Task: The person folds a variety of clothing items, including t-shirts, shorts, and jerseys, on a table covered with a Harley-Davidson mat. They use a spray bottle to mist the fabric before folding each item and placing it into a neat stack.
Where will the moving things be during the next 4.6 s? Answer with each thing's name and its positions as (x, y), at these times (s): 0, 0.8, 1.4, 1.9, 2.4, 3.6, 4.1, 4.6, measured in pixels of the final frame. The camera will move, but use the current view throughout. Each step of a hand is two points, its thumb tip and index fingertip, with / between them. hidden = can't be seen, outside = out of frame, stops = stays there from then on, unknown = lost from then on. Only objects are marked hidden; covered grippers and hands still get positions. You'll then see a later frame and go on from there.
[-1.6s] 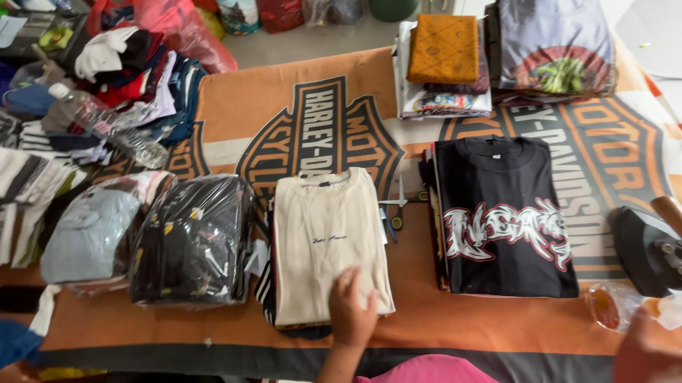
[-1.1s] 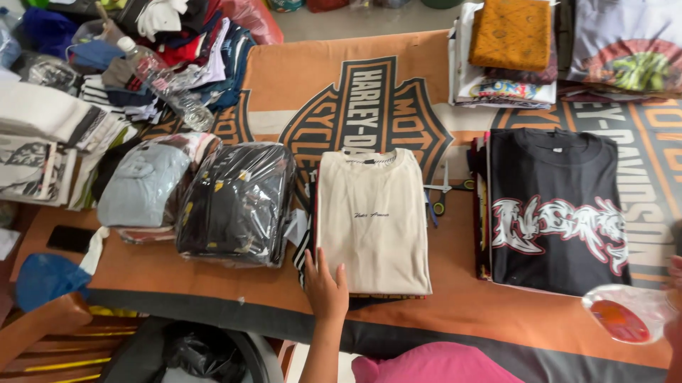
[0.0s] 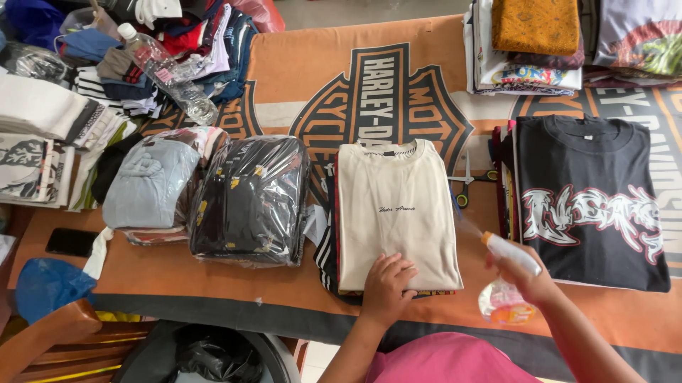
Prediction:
clear spray bottle with white and orange trigger: (507, 287) (497, 301) (610, 289) outside stops
cream t-shirt with script lettering: (396, 215) (397, 216) (397, 215) (392, 216) (393, 219) (471, 292) (677, 143) (584, 203)
left hand: (412, 292)/(416, 272) (408, 287)/(407, 286) (342, 274)/(328, 265) (359, 273)/(356, 259) (374, 288)/(371, 266) (397, 299)/(403, 268) (554, 154)/(545, 105) (523, 254)/(517, 238)
right hand: (494, 257)/(490, 269) (481, 280)/(473, 288) (612, 250)/(596, 252) unknown

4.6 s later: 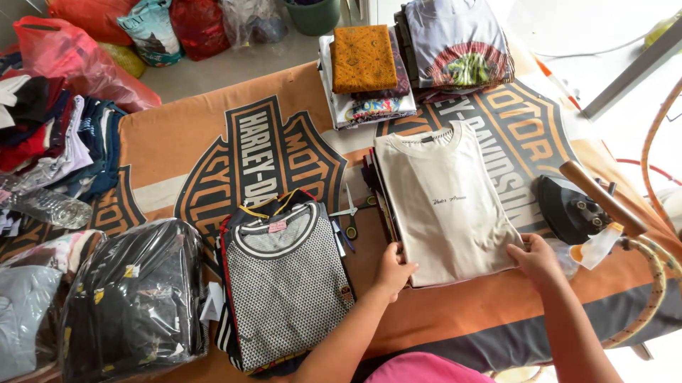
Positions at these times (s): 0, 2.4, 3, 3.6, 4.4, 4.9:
clear spray bottle with white and orange trigger: (578, 255) hidden (394, 341) (414, 325) (420, 332) (504, 293)
left hand: (418, 263)/(410, 249) (279, 332)/(250, 317) (241, 363)/(236, 344) (324, 339)/(324, 313) (291, 316)/(290, 305) (282, 334)/(271, 329)

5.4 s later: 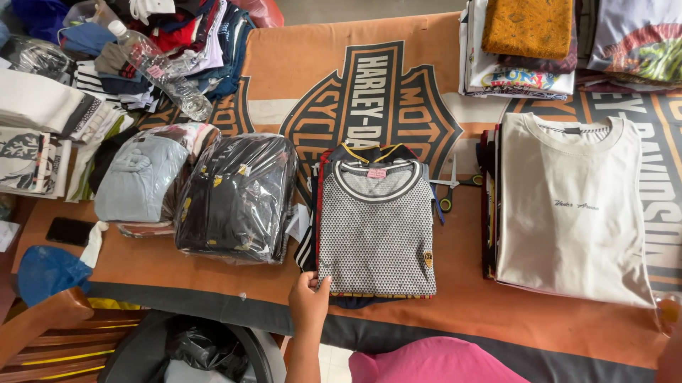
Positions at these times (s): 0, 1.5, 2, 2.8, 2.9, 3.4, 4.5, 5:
clear spray bottle with white and orange trigger: (669, 314) (669, 314) (669, 314) (669, 314) (669, 314) (669, 314) (669, 314) (610, 306)
grey patterned shirt with striped collar: (376, 229) (376, 231) (451, 293) (558, 224) (562, 226) (571, 222) (572, 216) (572, 216)
left hand: (328, 277)/(321, 276) (372, 308)/(373, 294) (387, 279)/(390, 255) (503, 247)/(493, 223) (506, 250)/(500, 229) (522, 253)/(508, 208) (537, 262)/(512, 223) (475, 304)/(482, 282)
right hand: (618, 308)/(660, 304) (414, 262)/(415, 243) (522, 315)/(512, 271) (618, 285)/(638, 269) (627, 287)/(648, 267) (632, 269)/(649, 241) (641, 284)/outside unknown

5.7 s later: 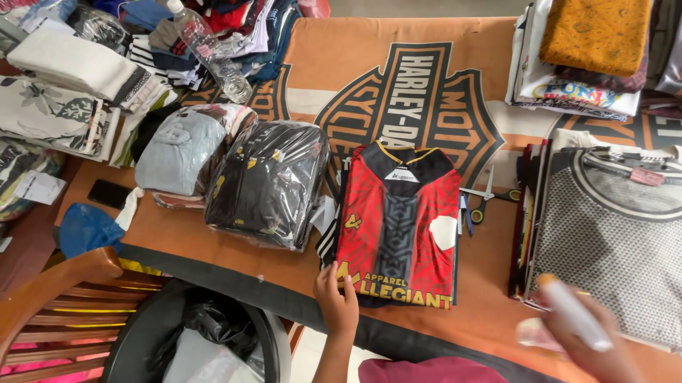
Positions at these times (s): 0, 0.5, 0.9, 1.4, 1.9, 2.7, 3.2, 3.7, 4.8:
clear spray bottle with white and orange trigger: (556, 322) (461, 308) (480, 314) (505, 350) (480, 326) (470, 329) (604, 359) outside outside
red and black Allegiant jersey: (399, 228) (399, 228) (399, 228) (399, 228) (395, 207) (399, 225) stops
left hand: (347, 277)/(337, 263) (335, 283)/(332, 270) (395, 292)/(401, 272) (427, 293)/(431, 288) (374, 239)/(375, 240) (422, 327)/(428, 326) (337, 277)/(328, 274) (347, 275)/(345, 266) (364, 260)/(363, 241)
right hand: (549, 313)/(539, 296) (436, 291)/(443, 292) (456, 290)/(458, 286) (481, 319)/(485, 322) (458, 306)/(459, 302) (453, 308)/(457, 313) unknown

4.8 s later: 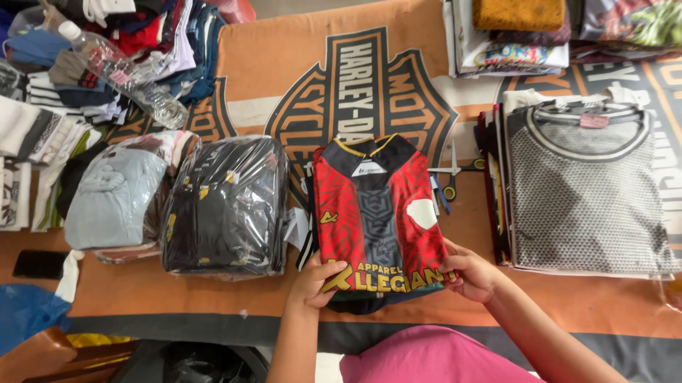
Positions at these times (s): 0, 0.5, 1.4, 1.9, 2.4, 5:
red and black Allegiant jersey: (378, 218) (498, 233) (574, 184) (571, 184) (569, 194) (579, 183)
left hand: (349, 265)/(344, 245) (420, 229)/(427, 192) (531, 255)/(518, 219) (525, 207)/(493, 170) (517, 149)/(517, 118) (333, 281)/(319, 272)
right hand: (442, 269)/(426, 241) (642, 261)/(601, 211) (644, 259)/(665, 240) (638, 234)/(641, 210) (638, 121)/(636, 133) unknown

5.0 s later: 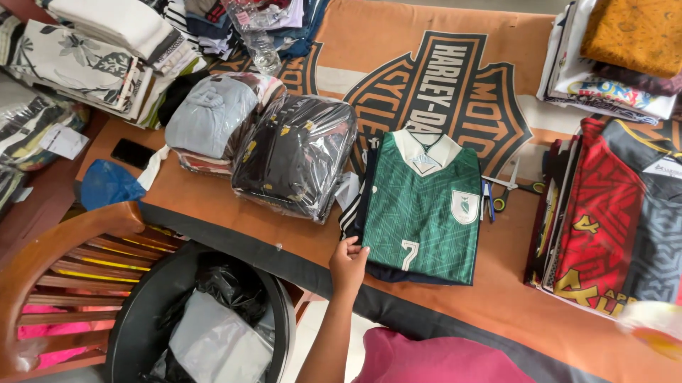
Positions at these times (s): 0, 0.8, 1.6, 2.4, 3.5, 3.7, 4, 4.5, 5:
clear spray bottle with white and orange trigger: hidden (510, 291) (556, 322) outside stops
green number 7 jersey with white collar: (422, 209) (422, 209) (419, 199) (417, 199) (428, 204) (432, 211) (435, 218) (487, 283) outside
left hand: (367, 249)/(357, 238) (414, 269)/(414, 245) (431, 235)/(438, 237) (436, 247)/(440, 234) (374, 254)/(376, 255) (386, 262)/(391, 271) (390, 269)/(399, 265) (397, 271)/(414, 237) (659, 162)/outside

